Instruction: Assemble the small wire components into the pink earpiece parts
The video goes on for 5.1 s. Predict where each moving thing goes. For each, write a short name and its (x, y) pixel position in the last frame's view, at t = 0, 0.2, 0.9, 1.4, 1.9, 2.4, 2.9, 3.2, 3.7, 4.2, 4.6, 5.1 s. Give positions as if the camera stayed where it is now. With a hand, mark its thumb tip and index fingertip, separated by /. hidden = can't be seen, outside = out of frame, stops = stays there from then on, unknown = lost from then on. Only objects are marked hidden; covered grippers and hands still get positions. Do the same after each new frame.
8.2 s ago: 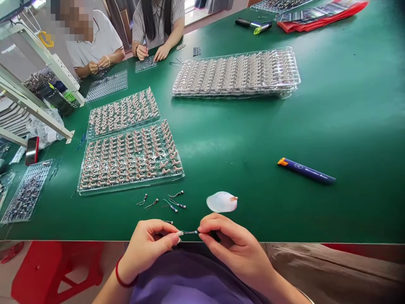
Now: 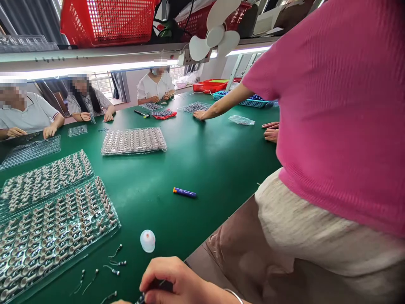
small wire component: (141, 298) outside outside outside outside outside outside outside outside outside stops
right hand: (145, 300)/(141, 298) outside outside outside outside outside outside outside outside outside outside outside

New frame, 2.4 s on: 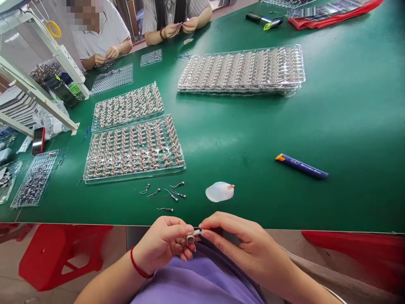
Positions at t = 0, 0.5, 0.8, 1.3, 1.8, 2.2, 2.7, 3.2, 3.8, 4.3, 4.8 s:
pale pink earpiece shell: (192, 236) (196, 240) (198, 240) (192, 227) (192, 227) (193, 230) (191, 228) (193, 230) (195, 231) (197, 236) (196, 238)
small wire component: (199, 231) (203, 235) (203, 236) (194, 217) (193, 218) (195, 221) (192, 219) (194, 221) (199, 229) (200, 235) (200, 237)
left hand: (195, 228)/(189, 238) (200, 234)/(198, 242) (205, 236)/(200, 242) (194, 222)/(192, 227) (194, 222)/(193, 229) (196, 225)/(194, 230) (194, 223)/(191, 229) (199, 228)/(193, 232) (200, 230)/(194, 234) (200, 237)/(199, 239) (201, 240)/(199, 242)
right hand: (204, 229)/(200, 236) (208, 234)/(201, 237) (206, 234)/(202, 239) (198, 237)/(193, 239) (202, 240)/(204, 245) (199, 236)/(195, 243) (202, 240)/(201, 251) (202, 238)/(202, 246) (205, 228)/(196, 226) (205, 233)/(199, 235) (203, 235)/(199, 239)

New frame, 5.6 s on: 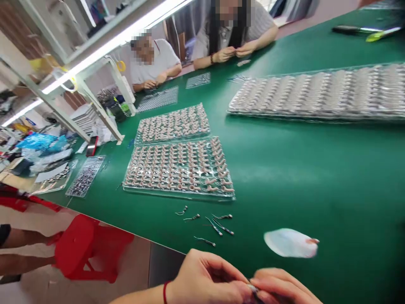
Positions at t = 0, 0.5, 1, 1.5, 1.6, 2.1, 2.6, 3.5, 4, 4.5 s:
translucent glue bottle: (291, 243) (291, 243) (291, 243) (288, 273) (288, 285) outside outside outside (297, 256) (288, 246)
pale pink earpiece shell: (251, 290) (171, 172) (171, 151) (224, 253) (224, 253) (225, 251) (224, 252) (225, 253) (223, 264) (225, 278)
small wire component: (255, 291) (244, 275) (234, 263) (227, 253) (227, 253) (227, 251) (227, 252) (227, 252) (227, 266) (223, 269)
left hand: (256, 292)/(249, 290) (180, 169)/(181, 174) (179, 152)/(179, 153) (217, 253)/(225, 254) (218, 252)/(226, 254) (220, 252)/(228, 254) (220, 253)/(226, 254) (220, 252)/(226, 254) (216, 266)/(226, 261) (231, 276)/(229, 286)

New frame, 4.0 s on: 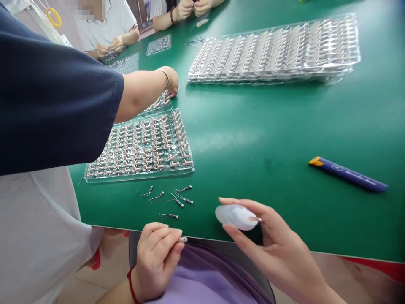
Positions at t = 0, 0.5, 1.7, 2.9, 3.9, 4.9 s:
translucent glue bottle: (237, 217) (230, 207) stops
pale pink earpiece shell: (182, 240) (186, 249) (189, 247) (163, 151) hidden hidden
pale pink earpiece shell: hidden hidden hidden hidden (142, 154) (149, 217)
small wire component: (158, 196) (158, 196) (158, 196) (158, 196) (158, 196) (160, 207)
left hand: (177, 243)/(184, 236) (190, 247)/(190, 253) (191, 241)/(192, 250) (162, 152)/(168, 154) (153, 149)/(154, 156) (152, 219)/(153, 217)
right hand: (229, 224)/(230, 204) (204, 251)/(196, 253) (201, 243)/(192, 248) (242, 247)/(237, 247) (193, 221)/(184, 209) (162, 211)/(157, 212)

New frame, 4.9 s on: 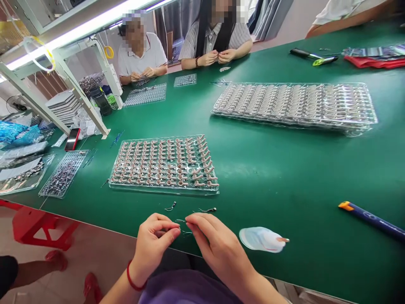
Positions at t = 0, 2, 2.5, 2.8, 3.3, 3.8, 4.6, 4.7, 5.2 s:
pale pink earpiece shell: (177, 228) hidden hidden hidden (221, 261) (228, 269) (239, 274) (239, 274) (243, 279)
small wire component: (184, 221) hidden hidden hidden (252, 272) (252, 270) (253, 276) (252, 276) (254, 280)

